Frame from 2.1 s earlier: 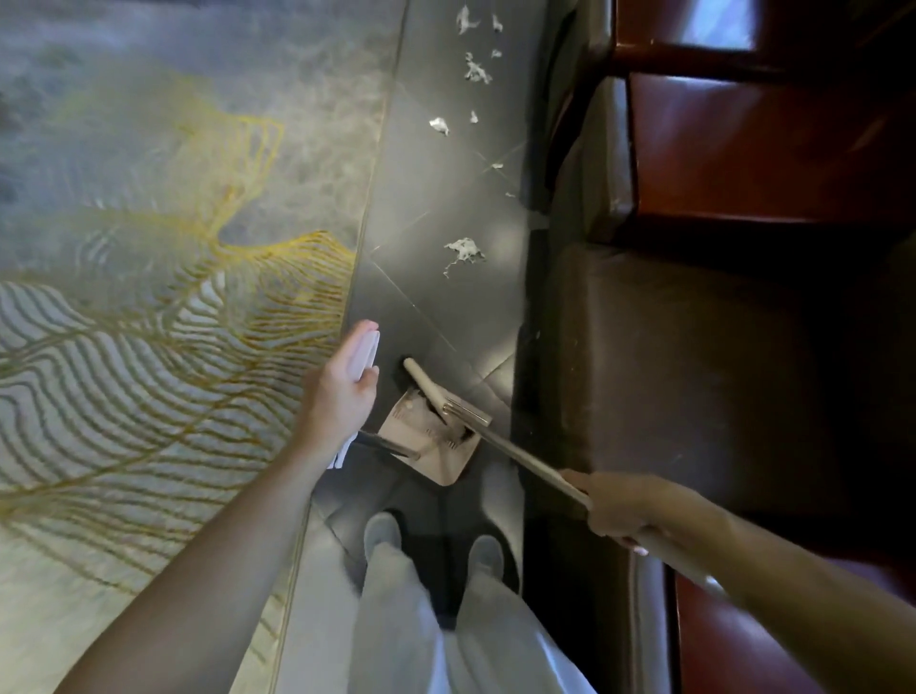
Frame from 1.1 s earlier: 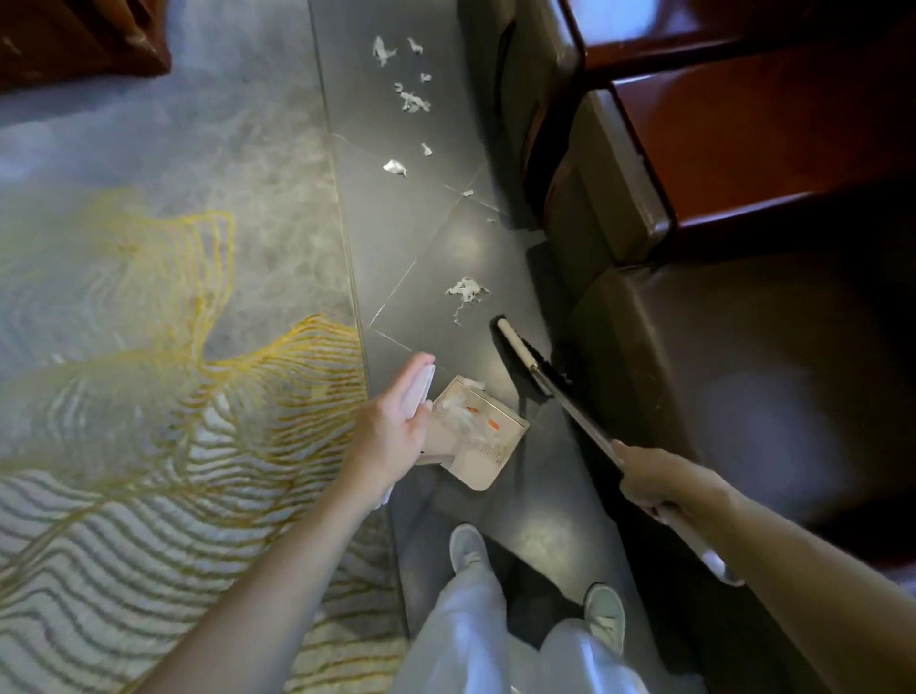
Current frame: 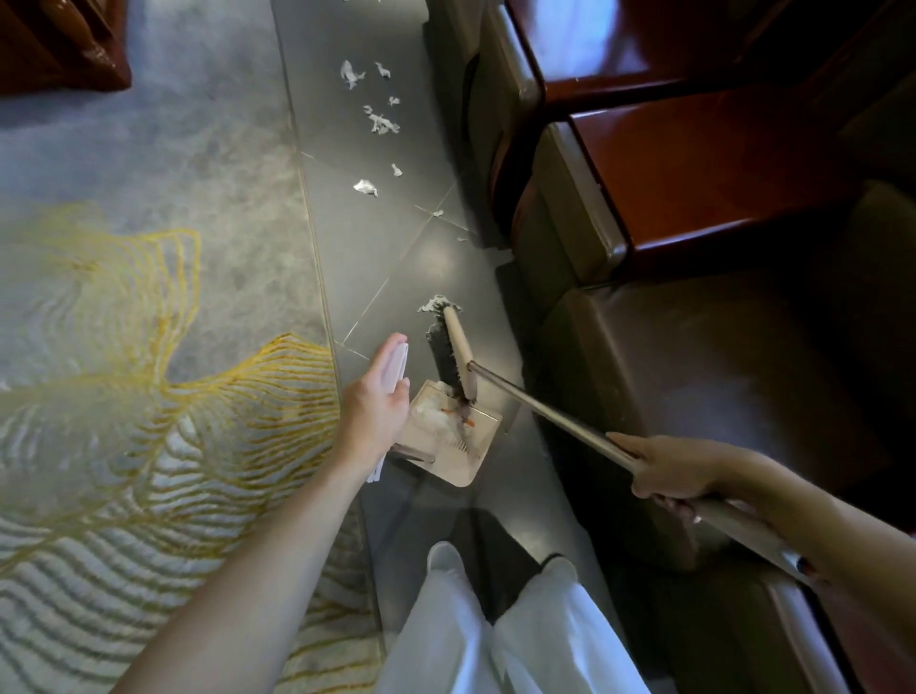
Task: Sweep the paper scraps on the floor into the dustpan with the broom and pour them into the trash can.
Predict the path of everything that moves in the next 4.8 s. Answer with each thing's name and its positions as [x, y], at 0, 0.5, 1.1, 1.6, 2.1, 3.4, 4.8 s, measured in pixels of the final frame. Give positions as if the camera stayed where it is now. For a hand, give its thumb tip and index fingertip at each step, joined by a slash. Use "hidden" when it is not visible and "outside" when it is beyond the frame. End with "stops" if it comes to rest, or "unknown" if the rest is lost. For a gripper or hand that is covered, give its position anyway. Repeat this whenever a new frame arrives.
long-handled broom: [551, 414] [534, 255] [517, 261] [469, 119] [424, 23] [410, 59] [409, 21]
beige long-handled dustpan: [449, 434] [445, 327] [456, 271] [389, 133] [345, 42] [310, 35] outside
pile of white paper scraps: [448, 419] [443, 316] [450, 259] [384, 122] [341, 32] [311, 25] outside
left hand: [402, 380]/[403, 338] [390, 289]/[387, 248] [381, 237]/[378, 197] [331, 112]/[326, 73] [295, 23]/outside [274, 14]/outside outside
right hand: [640, 491]/[600, 429] [586, 290]/[558, 260] [590, 269]/[538, 263] [530, 134]/[498, 120] [467, 35]/[450, 37] [456, 68]/[441, 70] [446, 41]/[433, 34]

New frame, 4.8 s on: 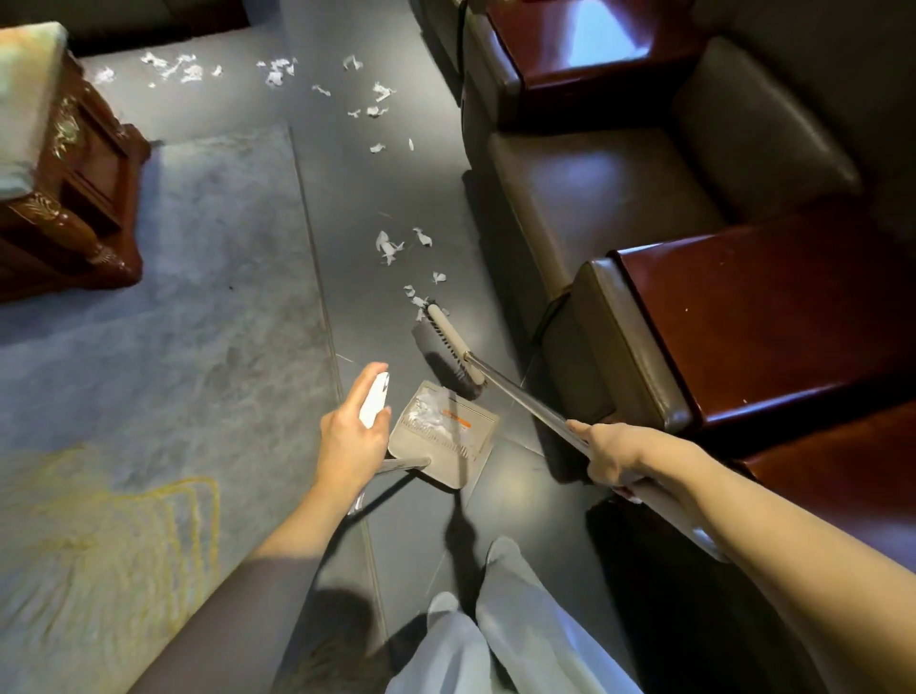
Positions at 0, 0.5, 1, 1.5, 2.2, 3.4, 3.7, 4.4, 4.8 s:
long-handled broom: [532, 403] [552, 344] [476, 427] [477, 533] [508, 587] [641, 598] [657, 528] [602, 587] [592, 584]
beige long-handled dustpan: [442, 435] [449, 377] [375, 420] [372, 471] [431, 528] [431, 495] [462, 444] [452, 459] [398, 499]
pile of white paper scraps: [437, 418] [448, 364] [380, 402] [377, 448] [437, 512] [443, 481] [469, 431] [459, 446] [408, 483]
left hand: [380, 412]/[390, 371] [388, 350]/[402, 309] [357, 365]/[374, 327] [365, 409]/[389, 381] [442, 450]/[475, 429] [447, 424]/[483, 398] [449, 397]/[483, 374] [450, 402]/[486, 380] [403, 444]/[439, 423]
right hand: [608, 476]/[566, 414] [621, 401]/[582, 358] [518, 503]/[509, 451] [532, 681]/[517, 574] outside/[533, 630] [629, 690]/[666, 648] [643, 572]/[658, 563] [598, 660]/[628, 614] [584, 663]/[617, 621]

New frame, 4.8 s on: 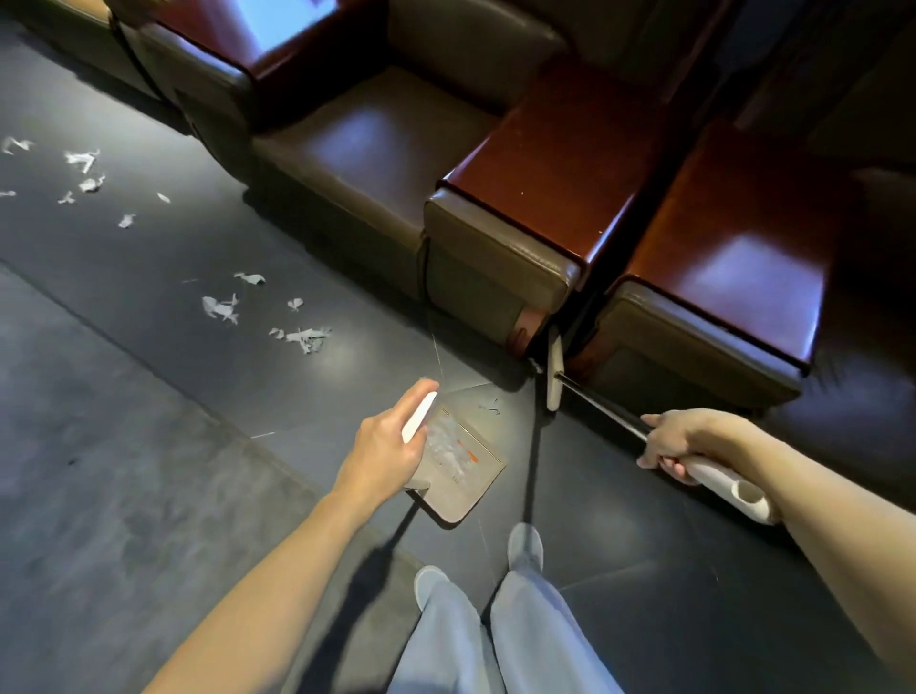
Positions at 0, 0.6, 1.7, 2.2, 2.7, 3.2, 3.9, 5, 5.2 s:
long-handled broom: [613, 414] [548, 465] [509, 367] [532, 377] [489, 327] [375, 228] [318, 205] [180, 160] [189, 179]
beige long-handled dustpan: [454, 465] [424, 494] [418, 471] [466, 414] [431, 376] [317, 303] [256, 221] [127, 179] [122, 176]
pile of white paper scraps: [451, 448] [422, 476] [411, 458] [457, 403] [417, 367] [309, 293] [246, 215] [115, 173] [110, 169]
left hand: [421, 425]/[440, 384] [396, 449]/[408, 408] [376, 453]/[373, 406] [412, 405]/[409, 360] [362, 383]/[344, 341] [261, 306]/[238, 270] [181, 231]/[147, 212] [66, 193]/[29, 164] [68, 193]/[27, 157]
right hand: [648, 461]/[642, 424] [595, 528]/[580, 475] [595, 406]/[557, 360] [617, 391]/[572, 369] [589, 324]/[528, 308] [448, 231]/[409, 215] [370, 178]/[333, 194] [229, 148]/[209, 156] [237, 154]/[207, 167]

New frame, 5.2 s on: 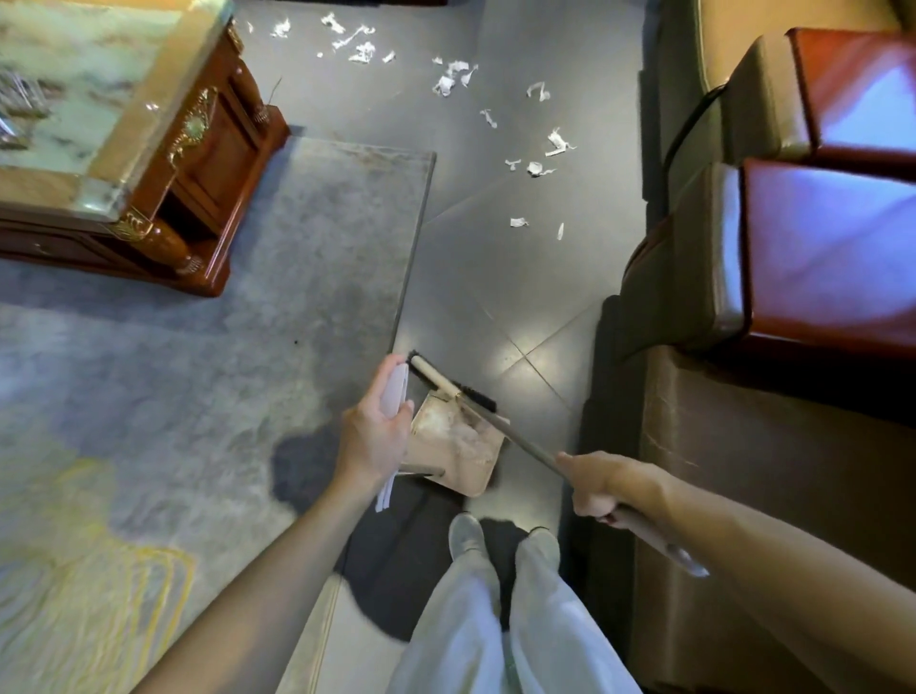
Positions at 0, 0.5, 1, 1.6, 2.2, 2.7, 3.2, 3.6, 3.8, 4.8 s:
long-handled broom: [522, 444] [558, 422] [608, 263] [628, 120] [574, 74] outside [609, 3] outside outside outside
beige long-handled dustpan: [452, 445] [446, 422] [479, 260] [516, 116] [512, 55] [532, 3] outside outside outside outside
pile of white paper scraps: [455, 425] [445, 405] [485, 244] [520, 104] [512, 45] outside outside outside outside outside
left hand: [404, 401]/[410, 359] [390, 389]/[390, 347] [433, 236]/[434, 202] [484, 73]/[488, 43] [486, 21]/outside outside outside outside outside outside
right hand: [585, 504]/[555, 443] [634, 497]/[593, 429] [661, 321]/[639, 270] [653, 155]/[650, 151] [618, 87]/[596, 82] [655, 9]/outside [652, 9]/[628, 16] outside outside outside

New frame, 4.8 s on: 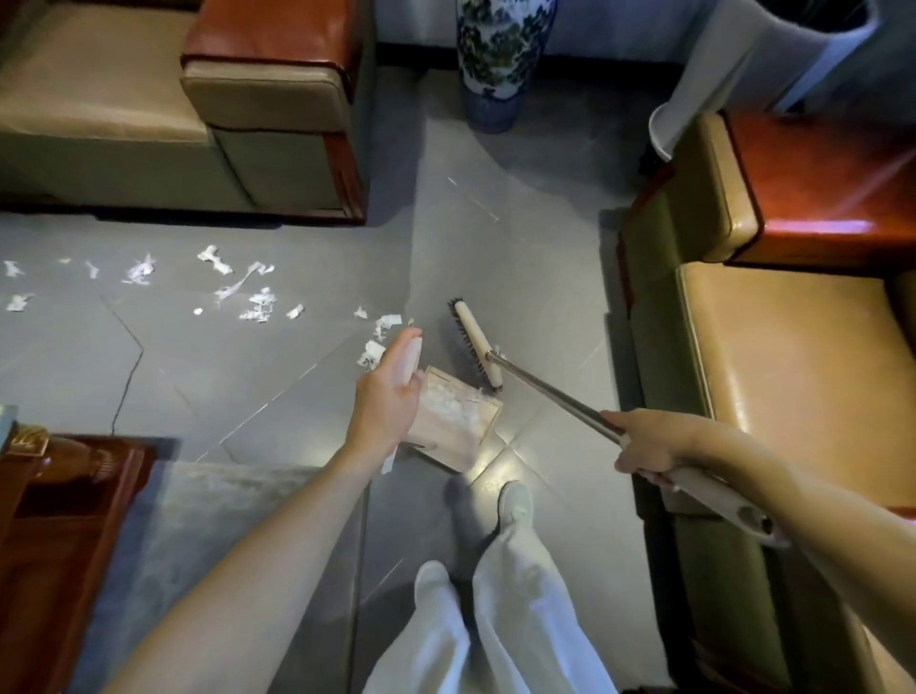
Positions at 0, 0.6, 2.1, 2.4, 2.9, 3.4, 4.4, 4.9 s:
long-handled broom: [565, 401] [569, 349] outside hidden hidden hidden hidden hidden
beige long-handled dustpan: [449, 419] [503, 346] outside hidden hidden hidden hidden hidden
pile of white paper scraps: [454, 403] [512, 314] outside hidden hidden hidden hidden hidden
left hand: [415, 374]/[420, 332] [473, 296]/[476, 261] unknown
right hand: [619, 461]/[596, 413] [619, 393]/[597, 377] outside unknown

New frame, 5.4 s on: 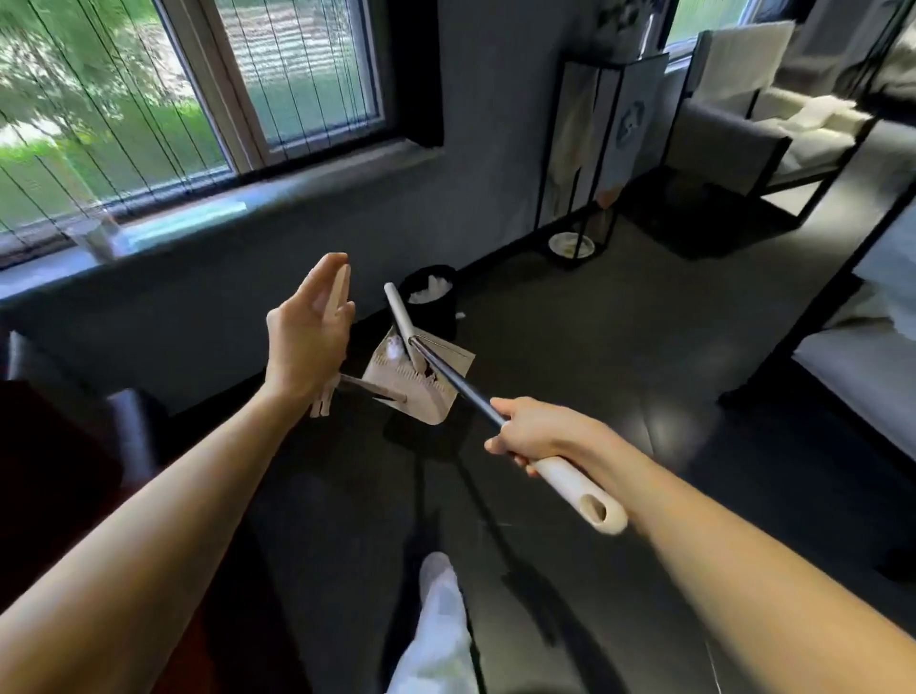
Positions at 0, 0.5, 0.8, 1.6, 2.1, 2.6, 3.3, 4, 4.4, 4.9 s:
long-handled broom: [469, 392] [422, 227] [456, 215] [498, 216] [482, 232] [504, 227] [515, 249] [522, 271] [514, 256] [500, 336]
beige long-handled dustpan: [417, 376] [387, 186] [403, 154] [422, 183] [422, 171] [427, 167] [447, 161] [451, 184] [446, 181] [455, 450]
pile of white paper scraps: [396, 348] hidden hidden [432, 269] [419, 273] [431, 280] stops
left hand: [346, 303]/[340, 256] [375, 156]/[385, 128] [435, 193]/[443, 175] [456, 248]/[432, 257] [460, 254]/[436, 250] [470, 270]/[448, 262] [480, 273]/[462, 264] [490, 252]/[465, 252] [454, 124]/[435, 124] [383, 348]/[375, 307]
right hand: [485, 443]/[480, 412] [432, 257]/[437, 236] [460, 229]/[468, 222] [501, 225]/[510, 225] [490, 251]/[496, 243] [513, 254]/[519, 241] [524, 270]/[529, 260] [531, 289]/[536, 282] [526, 276]/[529, 265] [526, 358]/[518, 340]

